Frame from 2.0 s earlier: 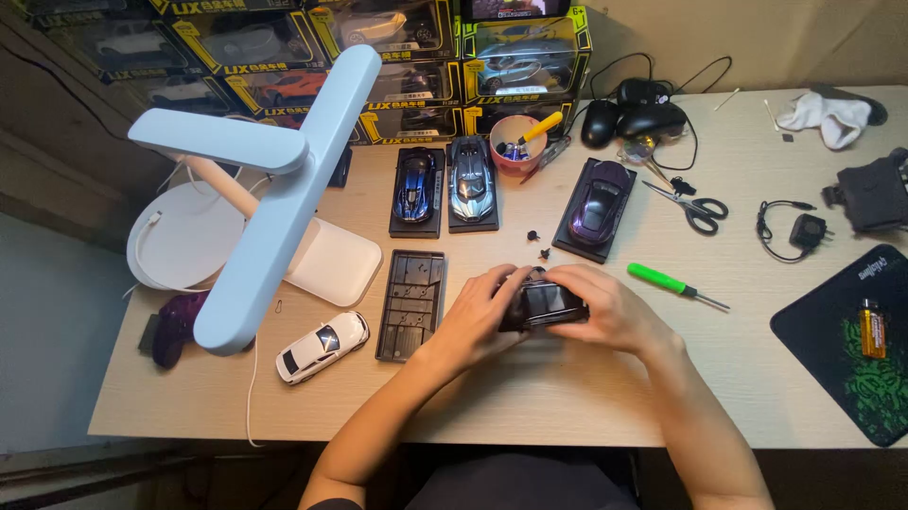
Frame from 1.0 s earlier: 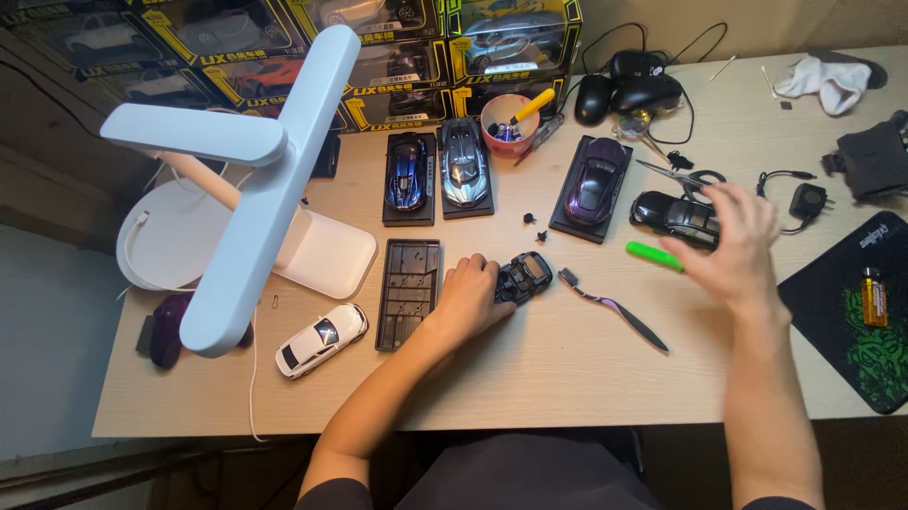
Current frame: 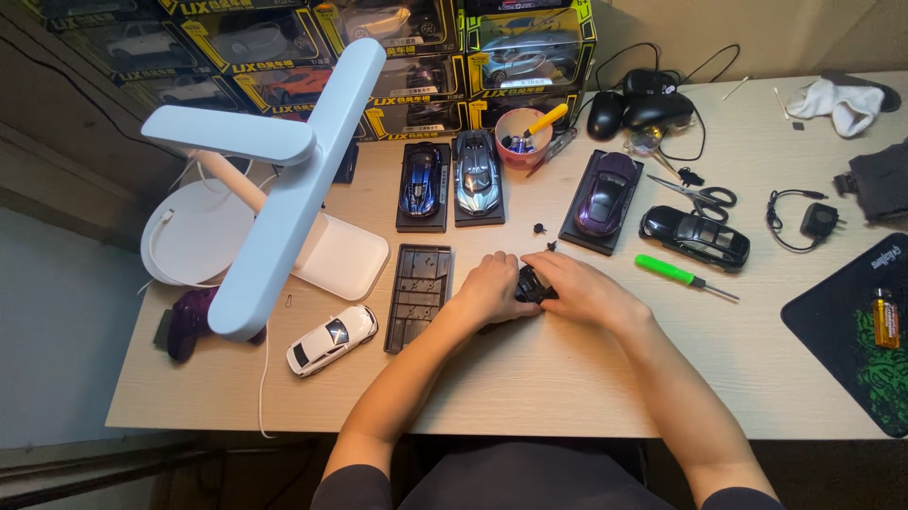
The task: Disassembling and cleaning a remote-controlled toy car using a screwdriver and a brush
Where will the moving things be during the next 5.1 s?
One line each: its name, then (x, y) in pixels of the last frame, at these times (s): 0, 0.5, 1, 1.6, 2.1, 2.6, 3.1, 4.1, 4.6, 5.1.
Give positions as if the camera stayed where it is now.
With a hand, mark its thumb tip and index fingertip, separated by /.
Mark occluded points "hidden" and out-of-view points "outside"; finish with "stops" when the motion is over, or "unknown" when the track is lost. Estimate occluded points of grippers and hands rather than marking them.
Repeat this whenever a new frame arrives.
black toy car interior seat insert: (531, 282) (529, 282) (529, 286) (530, 286) (533, 284) (551, 270) (508, 244) (489, 246) stops
purple and black toothbrush: (607, 307) (607, 307) (607, 307) (607, 307) (607, 307) (607, 307) (607, 307) (607, 307) (607, 307) (591, 280)
left hand: (536, 311)/(508, 272) (531, 306)/(510, 274) (525, 309)/(515, 275) (527, 312)/(514, 275) (527, 312)/(514, 276) (518, 327)/(512, 258) (504, 314)/(495, 289) (521, 316)/(503, 269) (520, 257)/(540, 273) (496, 270)/(511, 253)
right hand: (546, 306)/(523, 261) (542, 309)/(522, 264) (547, 301)/(526, 272) (553, 300)/(538, 271) (549, 300)/(534, 266) (575, 286)/(570, 244) (529, 260)/(526, 226) (539, 303)/(527, 253) (568, 271)/(567, 229) (587, 282)/(590, 287)

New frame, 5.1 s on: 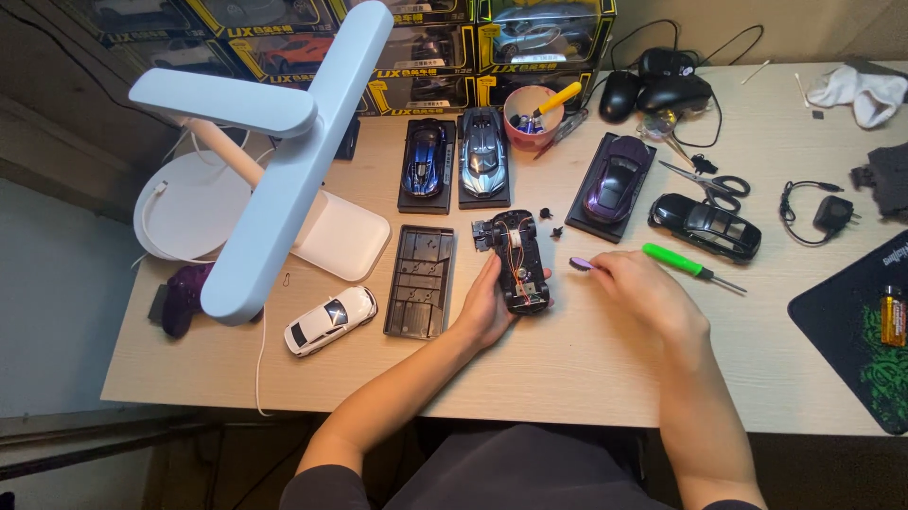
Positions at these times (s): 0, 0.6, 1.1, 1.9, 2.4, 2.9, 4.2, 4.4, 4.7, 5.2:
toy car chassis with wiring: (521, 262) (525, 266) (525, 267) (530, 271) (533, 273) (531, 273) (534, 281) stops
purple and black toothbrush: (610, 276) (582, 258) (585, 268) (586, 272) (587, 290) (587, 288) (589, 294) (593, 277) (592, 282) (592, 298)
left hand: (500, 256)/(515, 239) (511, 258)/(521, 239) (515, 259)/(527, 243) (516, 262)/(529, 247) (516, 263)/(527, 248) (519, 264)/(530, 248) stops
right hand: (593, 271)/(595, 276) (554, 258)/(542, 251) (554, 267)/(542, 262) (561, 274)/(547, 270) (565, 294)/(551, 295) (567, 291)/(549, 286) (567, 297)/(550, 295) (571, 274)/(553, 266) (569, 278)/(552, 271) (565, 300)/(547, 298)

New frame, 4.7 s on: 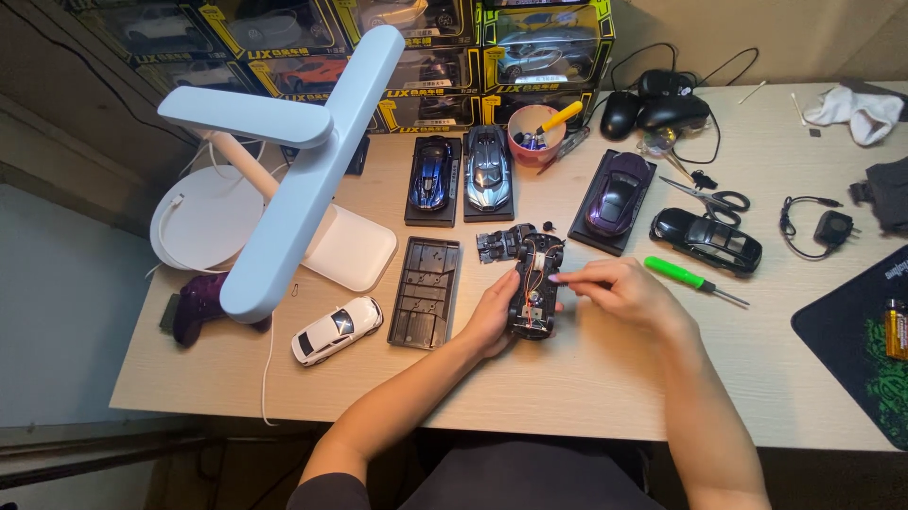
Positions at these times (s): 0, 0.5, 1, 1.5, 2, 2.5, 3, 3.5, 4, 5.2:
right hand: (572, 287)/(556, 280) (568, 309)/(551, 306) (571, 291)/(555, 284) (571, 288)/(553, 281) (569, 305)/(553, 301) (571, 290)/(556, 285) (571, 308)/(555, 305) (571, 300)/(554, 296) (572, 287)/(556, 283) (572, 303)/(556, 298)

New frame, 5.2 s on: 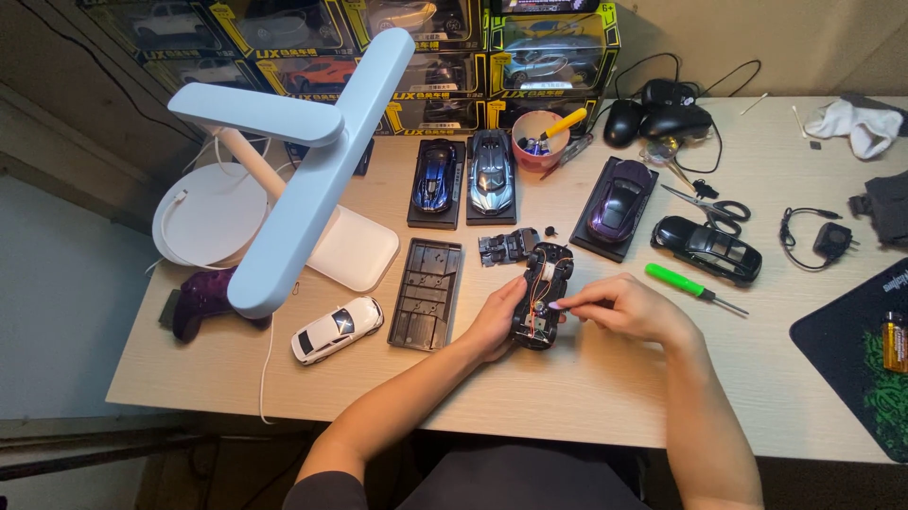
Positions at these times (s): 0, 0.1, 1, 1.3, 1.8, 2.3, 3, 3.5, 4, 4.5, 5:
purple and black toothbrush: (596, 305) (597, 305) (596, 274) (583, 281) (577, 277) (577, 294) (621, 259) stops
left hand: (534, 281)/(549, 271) (535, 281)/(548, 270) (528, 279)/(531, 261) (552, 322)/(523, 265) (556, 329)/(535, 263) (550, 331)/(534, 266) (551, 334)/(539, 264) (555, 344)/(551, 271) (554, 338)/(546, 267) stops
right hand: (574, 308)/(558, 303) (574, 311)/(558, 307) (592, 267)/(575, 256) (577, 288)/(565, 258) (568, 280)/(561, 266) (567, 295)/(562, 294) (616, 259)/(608, 246) (610, 253)/(600, 247) (614, 252)/(604, 246) stops

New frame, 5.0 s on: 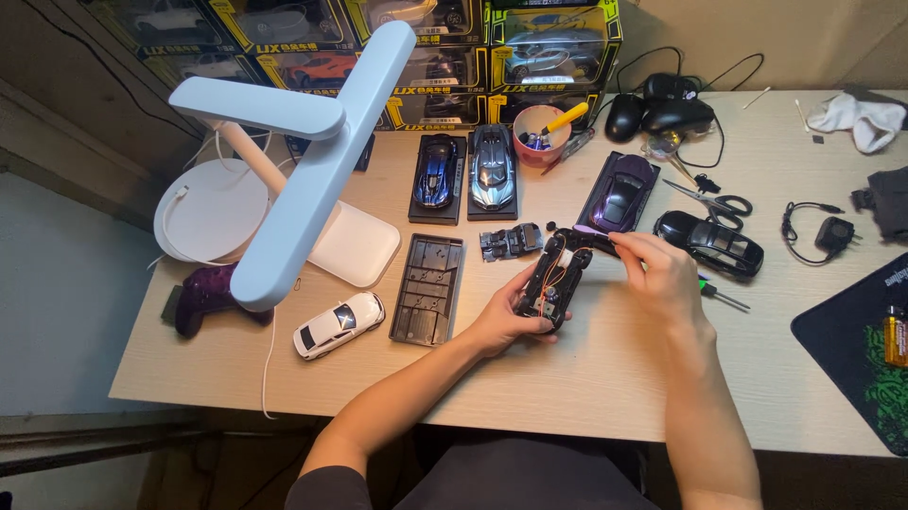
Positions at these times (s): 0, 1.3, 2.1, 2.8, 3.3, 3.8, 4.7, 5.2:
toy car chassis with wiring: (555, 282) (559, 283) (558, 282) (520, 249) (531, 255) (524, 255) (542, 269) (498, 235)
purple and black toothbrush: (621, 246) (615, 244) (610, 245) (587, 272) (594, 264) (611, 248) (602, 252) (622, 241)
left hand: (556, 329)/(546, 257) (557, 334)/(552, 259) (558, 331)/(550, 259) (539, 298)/(503, 235) (544, 312)/(513, 243) (535, 301)/(513, 242) (533, 314)/(520, 251) (502, 276)/(478, 233)
right hand: (620, 245)/(610, 238) (610, 247)/(599, 242) (607, 249)/(596, 241) (583, 274)/(568, 261) (588, 269)/(576, 258) (598, 254)/(604, 225) (584, 260)/(592, 234) (608, 251)/(613, 227)

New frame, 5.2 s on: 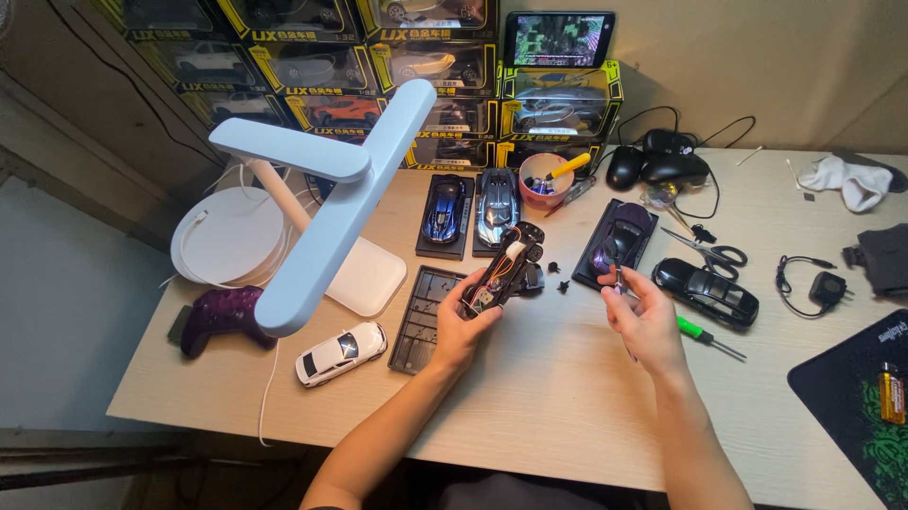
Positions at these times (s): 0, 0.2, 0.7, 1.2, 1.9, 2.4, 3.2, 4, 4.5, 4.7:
toy car chassis with wiring: (501, 272) (524, 290) (553, 339) (548, 335) stops
black toy car interior seat insert: (529, 280) (529, 280) (529, 280) (529, 280) (524, 279) (534, 273) (559, 332) (551, 335) stops
purple and black toothbrush: (620, 285) (625, 282) (627, 327) (631, 342) (618, 332) (622, 321) (600, 305) stops
left hand: (504, 312)/(482, 270) (526, 340)/(503, 279) (533, 379)/(530, 324) (519, 363)/(522, 312) (496, 298)/(501, 268) (509, 295)/(505, 265) (532, 346)/(536, 316) (526, 347)/(528, 316) stops
right hand: (607, 294)/(611, 271) (618, 289)/(620, 268) (623, 329)/(617, 319) (624, 329)/(623, 322) (603, 300)/(614, 295) (601, 298)/(605, 293) (558, 346)/(553, 311) (554, 346)/(546, 315) stops

